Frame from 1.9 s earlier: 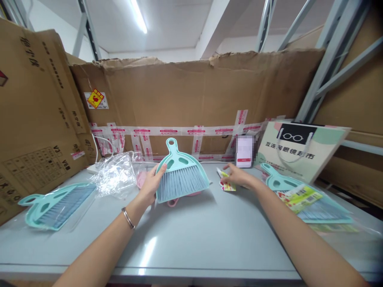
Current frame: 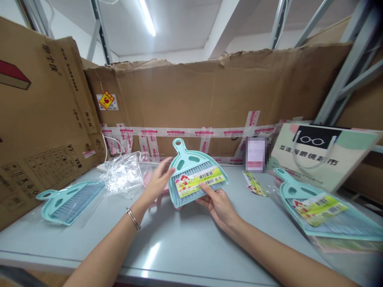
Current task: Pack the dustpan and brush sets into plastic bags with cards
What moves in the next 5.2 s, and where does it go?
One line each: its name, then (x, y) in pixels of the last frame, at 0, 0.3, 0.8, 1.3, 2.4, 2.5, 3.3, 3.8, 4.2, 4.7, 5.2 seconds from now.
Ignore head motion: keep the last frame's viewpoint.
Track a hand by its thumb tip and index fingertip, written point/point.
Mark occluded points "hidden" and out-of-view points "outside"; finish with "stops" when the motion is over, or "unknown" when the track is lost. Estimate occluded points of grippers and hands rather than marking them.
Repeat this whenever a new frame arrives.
teal dustpan and brush set: (194, 175) (196, 174) (188, 186) (194, 181) (192, 172) stops
yellow-green label card: (200, 181) (202, 180) (195, 188) (199, 184) (197, 177) (196, 177) (193, 182) (193, 182) (192, 181) (194, 180) (187, 176)
clear plastic bag: (124, 172) (126, 168) (161, 157) (188, 158) (188, 158) (189, 160) (193, 167) (192, 169) (191, 168) (193, 170) (193, 170)
left hand: (181, 172)/(178, 159) (151, 171)/(146, 173) (164, 167)/(168, 157) (185, 183)/(192, 175) (186, 180)/(183, 170) (184, 180)/(181, 171) (183, 181)/(181, 174) (181, 175)/(181, 174) (183, 176)/(180, 173) (183, 177)/(175, 170) (193, 190)/(198, 191)
right hand: (200, 183)/(197, 181) (202, 182)/(200, 181) (197, 188)/(194, 189) (200, 184)/(197, 183) (209, 175)/(208, 176) (208, 176)/(206, 174) (210, 178)/(208, 176) (207, 182)/(204, 179) (205, 183)/(204, 178) (209, 180)/(207, 177) (206, 182)/(208, 176)

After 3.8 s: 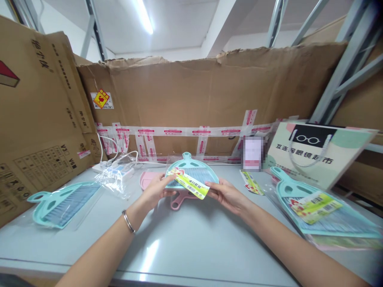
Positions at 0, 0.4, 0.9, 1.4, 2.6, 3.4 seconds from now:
teal dustpan and brush set: (191, 174) (190, 172) (192, 174) (192, 173) (187, 173) (194, 163)
yellow-green label card: (190, 183) (189, 182) (191, 181) (184, 176) (186, 172) (193, 165)
left hand: (178, 175)/(178, 175) (180, 176)/(177, 173) (180, 178)/(172, 171) (190, 191)/(195, 192) (175, 184)/(173, 168) (178, 191)/(174, 160)
right hand: (204, 183)/(202, 180) (202, 183)/(201, 178) (206, 180)/(205, 177) (204, 182)/(205, 176) (203, 180)/(204, 176) (210, 177)/(213, 177)

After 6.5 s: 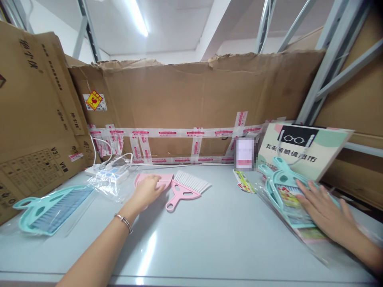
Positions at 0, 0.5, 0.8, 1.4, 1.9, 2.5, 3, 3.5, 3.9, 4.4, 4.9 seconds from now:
pink dustpan: (154, 182) (168, 162) (192, 197) (164, 170) (145, 159) (177, 193) (184, 201) (184, 201) (186, 204) (183, 208) (183, 207)
pink brush with white bristles: (187, 189) (187, 189) (187, 189) (187, 189) (184, 194) (180, 181) (182, 193) (182, 195) (184, 198) (181, 201) (182, 200)
left hand: (161, 182)/(162, 182) (151, 176)/(160, 178) (167, 184)/(168, 193) (145, 158)/(149, 161) (121, 154)/(129, 157) (165, 169)/(172, 167) (177, 179)/(181, 174) (179, 180)/(183, 176) (181, 184)/(184, 181) (179, 181)/(182, 187) (179, 182)/(182, 182)

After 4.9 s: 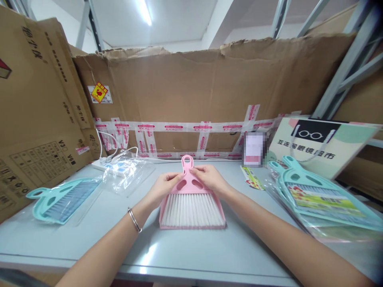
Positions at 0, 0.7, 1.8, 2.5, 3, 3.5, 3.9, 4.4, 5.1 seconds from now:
pink dustpan: (191, 201) (188, 187) (180, 173) (182, 170) (191, 172) (198, 180) (189, 194) (190, 198) (200, 181)
pink brush with white bristles: (190, 195) (187, 181) (179, 168) (180, 162) (189, 165) (194, 173) (185, 189) (186, 191) (197, 173)
yellow-green label card: (252, 179) (245, 178) (219, 175) (184, 169) (193, 176) (205, 180) (200, 193) (195, 194) (199, 182)
clear plastic bag: (126, 176) (126, 176) (126, 176) (126, 176) (126, 176) (130, 169) (158, 159) (172, 163) (183, 157)
left hand: (187, 176)/(190, 176) (182, 172)/(182, 173) (170, 160)/(176, 163) (179, 171)/(176, 165) (188, 173)/(186, 166) (123, 176)/(123, 173) (151, 167)/(152, 169) (178, 173)/(177, 177) (189, 181)/(189, 185)
right hand: (186, 169)/(188, 177) (230, 188)/(238, 186) (221, 165)/(219, 162) (200, 171)/(215, 164) (197, 177)/(197, 171) (204, 180)/(204, 175) (198, 189)/(195, 184) (196, 190)/(193, 186) (202, 182)/(203, 178)

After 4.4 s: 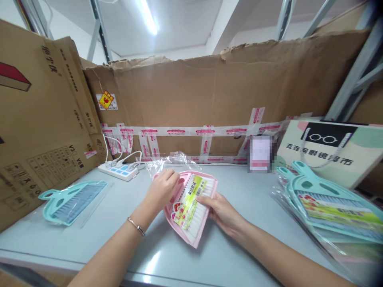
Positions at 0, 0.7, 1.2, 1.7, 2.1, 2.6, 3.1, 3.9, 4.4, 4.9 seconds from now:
pink dustpan: (190, 204) (201, 187) (203, 180) (197, 182) (198, 190) (193, 180) (195, 175) (191, 170) (191, 167) (198, 166)
pink brush with white bristles: (186, 198) (198, 179) (199, 172) (195, 174) (196, 182) (192, 175) (194, 171) (190, 166) (190, 163) (196, 161)
yellow-green label card: (191, 202) (197, 189) (206, 180) (197, 185) (197, 187) (191, 177) (193, 173) (190, 170) (190, 165) (196, 166)
clear plastic bag: (171, 169) (182, 163) (188, 164) (187, 161) (193, 173) (192, 174) (194, 179) (190, 176) (191, 174) (195, 171)
left hand: (179, 178)/(178, 182) (189, 187)/(190, 191) (184, 175)/(162, 158) (192, 187)/(190, 177) (187, 182)/(188, 185) (181, 180)/(181, 179) (183, 183)/(184, 182) (181, 182)/(180, 180) (178, 178)/(179, 175) (189, 194)/(181, 162)
right hand: (196, 196)/(193, 192) (203, 188)/(204, 183) (207, 184)/(209, 177) (210, 178)/(212, 176) (206, 184)/(202, 184) (207, 190)/(201, 179) (206, 182)/(206, 179) (213, 187)/(214, 188) (212, 195)/(208, 171) (219, 178)/(216, 179)

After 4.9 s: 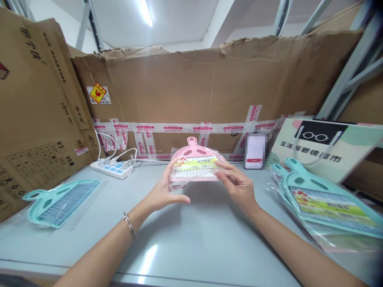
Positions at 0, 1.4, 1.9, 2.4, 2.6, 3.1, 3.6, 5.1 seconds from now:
pink dustpan: (196, 163) (186, 171) (193, 174) (210, 172) (206, 168) (193, 179) (195, 187) (160, 175)
pink brush with white bristles: (195, 159) (183, 166) (189, 168) (206, 167) (203, 163) (190, 173) (191, 176) (197, 176)
yellow-green label card: (196, 163) (187, 174) (195, 175) (213, 174) (213, 171) (209, 174) (225, 175) (225, 175)
clear plastic bag: (194, 168) (185, 176) (194, 177) (133, 166) (126, 166) (137, 178) stops
left hand: (187, 192)/(179, 159) (178, 174)/(175, 177) (173, 168)/(176, 177) (118, 161)/(97, 155) (149, 158)/(139, 149) (178, 168)/(177, 163) (186, 177)/(180, 167) (134, 176)/(126, 165)
right hand: (218, 175)/(214, 177) (206, 186)/(202, 181) (206, 179)/(206, 174) (221, 177)/(222, 171) (218, 178)/(217, 172) (207, 176)/(212, 173) (192, 177)/(188, 172) (341, 197)/(368, 196)

